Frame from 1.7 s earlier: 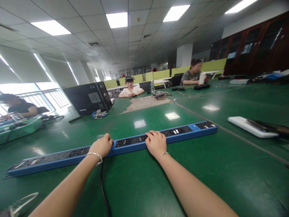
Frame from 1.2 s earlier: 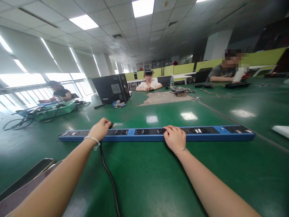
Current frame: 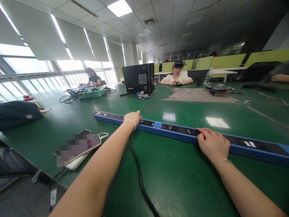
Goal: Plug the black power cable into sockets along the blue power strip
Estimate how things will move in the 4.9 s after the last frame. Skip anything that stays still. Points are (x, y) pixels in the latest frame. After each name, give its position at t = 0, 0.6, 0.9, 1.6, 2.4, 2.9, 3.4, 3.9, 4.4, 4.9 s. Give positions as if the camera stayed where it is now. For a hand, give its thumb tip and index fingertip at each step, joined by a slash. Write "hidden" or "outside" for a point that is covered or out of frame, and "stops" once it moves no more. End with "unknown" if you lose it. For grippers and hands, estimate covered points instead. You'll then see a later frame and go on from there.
black power cable with plug: (138, 166) (136, 168) (136, 170) (134, 162) (130, 161) (130, 158) (128, 149) (132, 144) (142, 154) (144, 154)
left hand: (140, 117)/(139, 116) (142, 117)/(140, 116) (142, 117)/(141, 116) (138, 116)/(136, 117) (139, 118)/(137, 119) (139, 119)/(137, 119) (139, 118)/(136, 119) (147, 115)/(145, 117) (155, 119)/(154, 122) (158, 120)/(156, 121)

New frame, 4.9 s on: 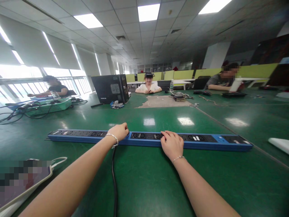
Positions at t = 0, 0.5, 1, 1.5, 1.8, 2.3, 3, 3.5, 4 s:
black power cable with plug: (113, 172) (113, 174) (113, 175) (116, 178) (116, 180) (114, 178) (133, 176) (139, 175) (141, 177)
left hand: (127, 130)/(126, 131) (128, 131)/(126, 132) (128, 132)/(126, 132) (128, 131)/(127, 132) (129, 132)/(127, 132) (129, 132)/(126, 133) (146, 129)/(145, 131) (149, 129)/(147, 129) (151, 133)/(150, 131)
right hand: (165, 137)/(162, 133) (165, 137)/(162, 133) (164, 137)/(161, 133) (164, 137)/(161, 133) (164, 137)/(161, 133) (156, 141)/(161, 132) stops

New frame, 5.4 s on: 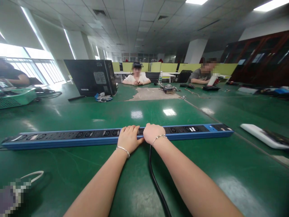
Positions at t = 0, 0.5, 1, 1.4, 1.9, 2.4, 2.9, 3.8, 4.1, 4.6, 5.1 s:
black power cable with plug: (151, 172) (153, 174) (155, 176) (156, 173) (206, 177) (202, 177) (200, 177) (198, 175) (199, 176) (203, 175) (230, 176)
left hand: (143, 137)/(139, 128) (142, 137)/(139, 127) (144, 137)/(142, 128) (145, 137)/(142, 128) (146, 137)/(142, 127) (146, 137)/(142, 127) (145, 137)/(142, 127) (149, 135)/(143, 127) stops
right hand: (147, 130)/(147, 130) (146, 131)/(147, 131) (147, 128)/(150, 130) (147, 128)/(150, 130) (177, 116)/(180, 119) (179, 126)/(184, 126) (178, 126)/(183, 126) (178, 126)/(182, 126) (178, 126)/(182, 126) (184, 117)/(186, 119) (208, 118)/(209, 121)

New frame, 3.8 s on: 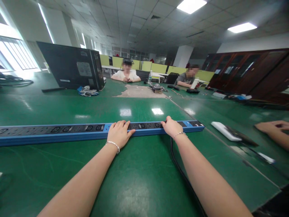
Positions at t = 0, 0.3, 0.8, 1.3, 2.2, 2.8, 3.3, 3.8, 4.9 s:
black power cable with plug: (176, 164) (177, 164) (180, 163) (201, 163) (201, 165) (204, 165) (204, 164) (202, 161) (202, 165)
right hand: (162, 122)/(166, 122) (163, 121)/(166, 122) (168, 114)/(170, 116) (188, 115)/(189, 118) (183, 119)/(187, 120) (187, 120)/(189, 123) (184, 119)/(187, 121) (182, 119)/(186, 120) (181, 121)/(183, 122)

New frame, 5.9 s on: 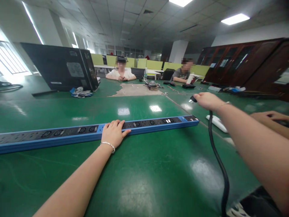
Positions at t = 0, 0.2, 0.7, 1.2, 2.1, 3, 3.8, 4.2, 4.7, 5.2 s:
black power cable with plug: (215, 151) (223, 153) (209, 148) (205, 148) (201, 141) (202, 144) (207, 146) (210, 147) (201, 145) (199, 145)
right hand: (192, 96)/(194, 104) (195, 103)/(199, 108) (184, 115)/(187, 116) (182, 116)/(186, 117) stops

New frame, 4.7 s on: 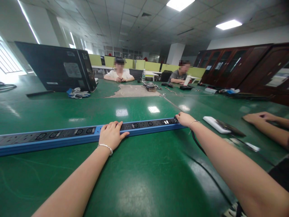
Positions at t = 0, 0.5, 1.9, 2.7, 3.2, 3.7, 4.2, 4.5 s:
black power cable with plug: (199, 145) (197, 145) (196, 147) (210, 160) (186, 149) (180, 148) (178, 148) (178, 150)
right hand: (176, 116)/(177, 119) (174, 117)/(176, 120) (175, 117)/(178, 120) (178, 110)/(180, 115) (160, 117)/(163, 119) (156, 118)/(160, 119) stops

